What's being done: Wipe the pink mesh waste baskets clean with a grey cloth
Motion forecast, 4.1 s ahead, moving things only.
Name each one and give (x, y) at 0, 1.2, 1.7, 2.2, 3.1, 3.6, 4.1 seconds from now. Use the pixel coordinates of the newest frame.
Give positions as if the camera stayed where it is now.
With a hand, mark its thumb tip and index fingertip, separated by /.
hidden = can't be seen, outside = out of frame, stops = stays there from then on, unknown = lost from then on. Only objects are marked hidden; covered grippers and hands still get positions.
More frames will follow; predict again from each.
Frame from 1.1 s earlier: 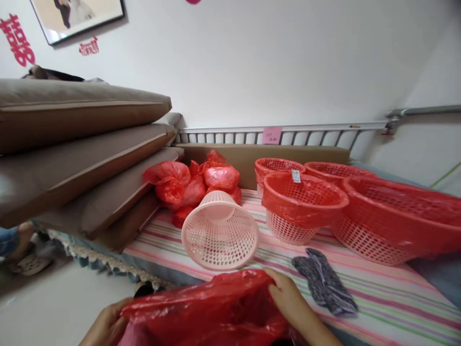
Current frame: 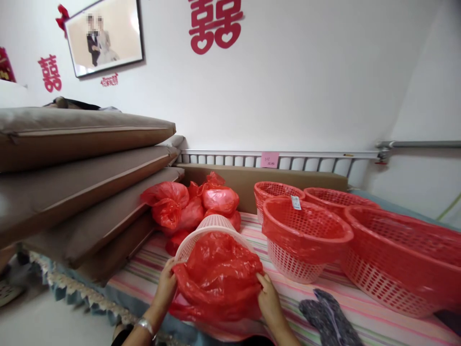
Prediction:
pink mesh waste basket: (214, 240) (200, 345) outside outside outside outside outside
red plastic bag liner: (218, 279) outside outside outside (206, 337) (204, 336) outside
left hand: (184, 268)/(188, 263) (153, 336)/(158, 334) (135, 316)/(139, 304) unknown
right hand: (260, 291)/(251, 273) outside/(246, 336) (251, 334)/(236, 318) (243, 316)/(237, 311) (236, 281)/(234, 274) (228, 282)/(225, 286) (258, 308)/(254, 300)

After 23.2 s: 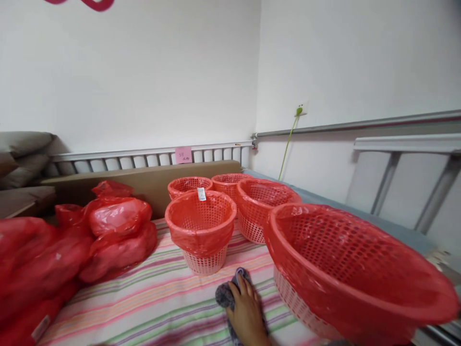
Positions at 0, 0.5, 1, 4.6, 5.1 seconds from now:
lined pink mesh basket with white label: (202, 233) (203, 231) (186, 245) (193, 242) (193, 242)

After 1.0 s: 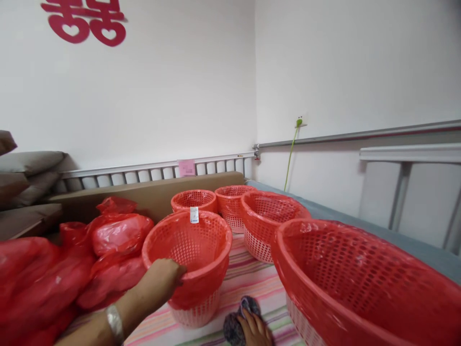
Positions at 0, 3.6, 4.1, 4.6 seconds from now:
pink mesh waste basket: (357, 293) hidden hidden outside
red plastic bag liner: (364, 284) hidden hidden outside

